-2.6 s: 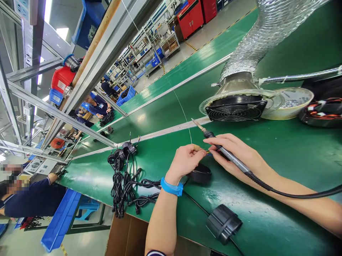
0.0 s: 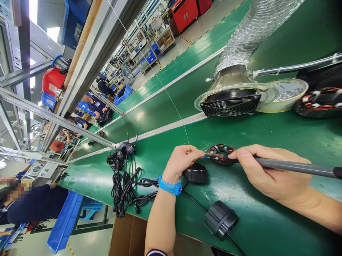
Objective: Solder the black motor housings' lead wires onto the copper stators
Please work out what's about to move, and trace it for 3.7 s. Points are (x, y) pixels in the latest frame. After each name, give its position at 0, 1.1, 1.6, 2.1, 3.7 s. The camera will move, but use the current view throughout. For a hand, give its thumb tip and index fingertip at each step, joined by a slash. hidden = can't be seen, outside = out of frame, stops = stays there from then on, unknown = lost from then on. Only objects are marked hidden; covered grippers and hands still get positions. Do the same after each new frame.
grey soldering iron: (265, 163) (267, 162) (269, 161) (229, 153) (234, 151)
black motor housing with lead wires: (196, 173) (195, 173) (195, 173) (197, 174) (200, 180)
thin solder wire: (170, 97) (170, 98) (170, 98) (169, 97) (166, 91)
left hand: (207, 153)/(200, 158) (208, 153)/(200, 159) (210, 152)/(200, 159) (210, 151)/(202, 158) (215, 152)/(204, 158)
right hand: (239, 146)/(230, 157) (243, 146)/(231, 155) (245, 145)/(234, 155) (212, 151)/(204, 142) (223, 154)/(216, 142)

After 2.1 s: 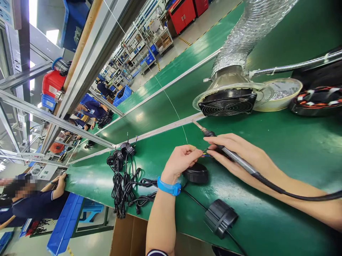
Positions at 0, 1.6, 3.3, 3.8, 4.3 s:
grey soldering iron: (227, 151) (232, 150) hidden hidden (264, 159)
black motor housing with lead wires: (196, 173) (199, 179) stops
right hand: (211, 150)/(203, 141) (221, 153)/(215, 142) unknown

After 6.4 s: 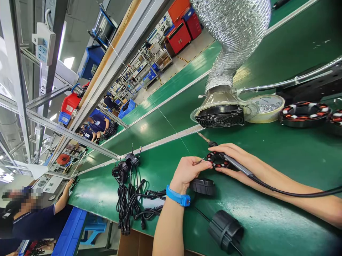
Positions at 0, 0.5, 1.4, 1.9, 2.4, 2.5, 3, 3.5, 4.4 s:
grey soldering iron: hidden (227, 160) outside outside (303, 178) (281, 185) (236, 167) (239, 166) (235, 161)
copper-wound stator ring: hidden (218, 160) (183, 145) stops
copper-wound stator ring: hidden hidden outside outside (280, 169) (254, 177) (221, 167) (222, 166) (228, 163)
black motor housing with lead wires: (203, 187) (197, 183) (176, 163) (183, 164) (177, 166) stops
thin solder wire: (161, 112) (163, 112) (167, 118) (170, 121) (165, 118) (163, 110) (157, 110) (161, 113) (160, 117)
left hand: (218, 162)/(210, 169) (208, 159)/(199, 164) (171, 142)/(169, 146) (182, 152)/(184, 155) (219, 164)/(226, 174) (226, 170)/(227, 174) (212, 173)/(213, 177) (209, 160)/(214, 171) (222, 168)/(217, 174)

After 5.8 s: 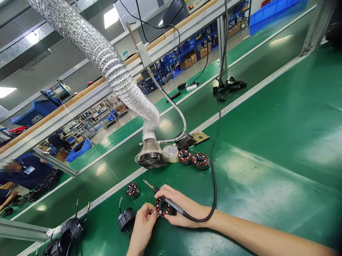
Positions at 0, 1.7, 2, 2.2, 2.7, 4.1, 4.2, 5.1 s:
copper-wound stator ring: (165, 206) (164, 201) (165, 202) (164, 204) (163, 209) (158, 208) (158, 208) (160, 205)
black motor housing with lead wires: hidden hidden hidden (148, 235) outside (156, 254) (156, 255) (159, 255)
thin solder wire: (107, 167) hidden hidden (111, 167) (115, 165) (112, 164) (112, 164) (115, 165)
right hand: (167, 216)/(154, 200) (167, 211)/(156, 195) (167, 212)/(156, 198) (167, 214)/(155, 199) (155, 213)/(149, 207) (157, 207)/(158, 195) stops

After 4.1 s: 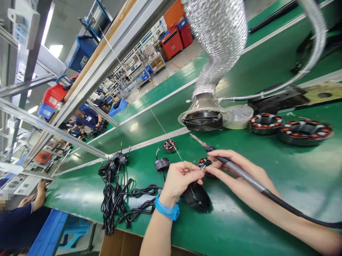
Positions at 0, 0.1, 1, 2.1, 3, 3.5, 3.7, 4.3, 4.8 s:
grey soldering iron: (230, 164) (228, 164) (229, 165) (231, 163) (233, 163) (232, 170) (233, 168) (224, 175) (221, 176)
black motor housing with lead wires: (197, 197) (197, 197) (201, 200) (198, 196) (200, 196) (201, 200) (201, 199) (199, 213) (201, 214)
thin solder wire: (155, 117) (155, 117) (159, 117) (154, 116) (161, 113) (159, 116) (159, 117) (156, 113) (155, 114)
left hand: (209, 173)/(200, 173) (208, 173)/(200, 172) (216, 177)/(204, 176) (204, 168)/(199, 167) (208, 174)/(204, 169) (210, 175)/(206, 180) (208, 174)/(203, 176) (216, 188)/(209, 185) (223, 189)/(207, 189)
right hand: (206, 165)/(208, 155) (206, 166)/(208, 155) (206, 165)/(206, 155) (208, 164)/(208, 155) (211, 162)/(210, 154) (209, 167)/(207, 159) (208, 166)/(208, 157) (203, 176)/(200, 166) (204, 174)/(198, 167)

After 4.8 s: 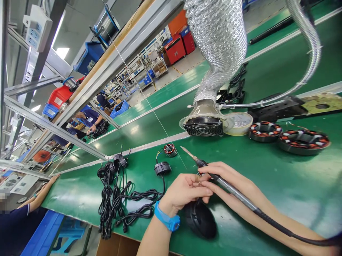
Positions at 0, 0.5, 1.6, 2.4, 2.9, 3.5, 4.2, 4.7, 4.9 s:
grey soldering iron: (220, 181) (223, 176) (241, 172) (241, 188) (241, 174) (225, 173) (205, 168) (208, 169) (208, 171)
copper-wound stator ring: (207, 176) (207, 171) (208, 173) (208, 173) (208, 173) (208, 173) (202, 171) stops
black motor housing with lead wires: (200, 219) (201, 212) (194, 199) (195, 200) (194, 199) (195, 200) (195, 202) (193, 202) (193, 202)
left hand: (222, 194)/(207, 194) (211, 183)/(202, 184) (195, 168)/(187, 171) (194, 169)/(188, 170) (195, 166)/(188, 170) (194, 166)/(188, 171) (196, 169)/(192, 173) (201, 170)/(192, 175) (202, 170)/(191, 175)
right hand: (204, 179)/(198, 172) (204, 174)/(202, 168) (217, 164)/(218, 169) (216, 180)/(212, 181) (220, 169)/(219, 171) (209, 168)/(202, 165) (195, 166)/(185, 160) (197, 167)/(189, 161) (197, 169)/(189, 163)

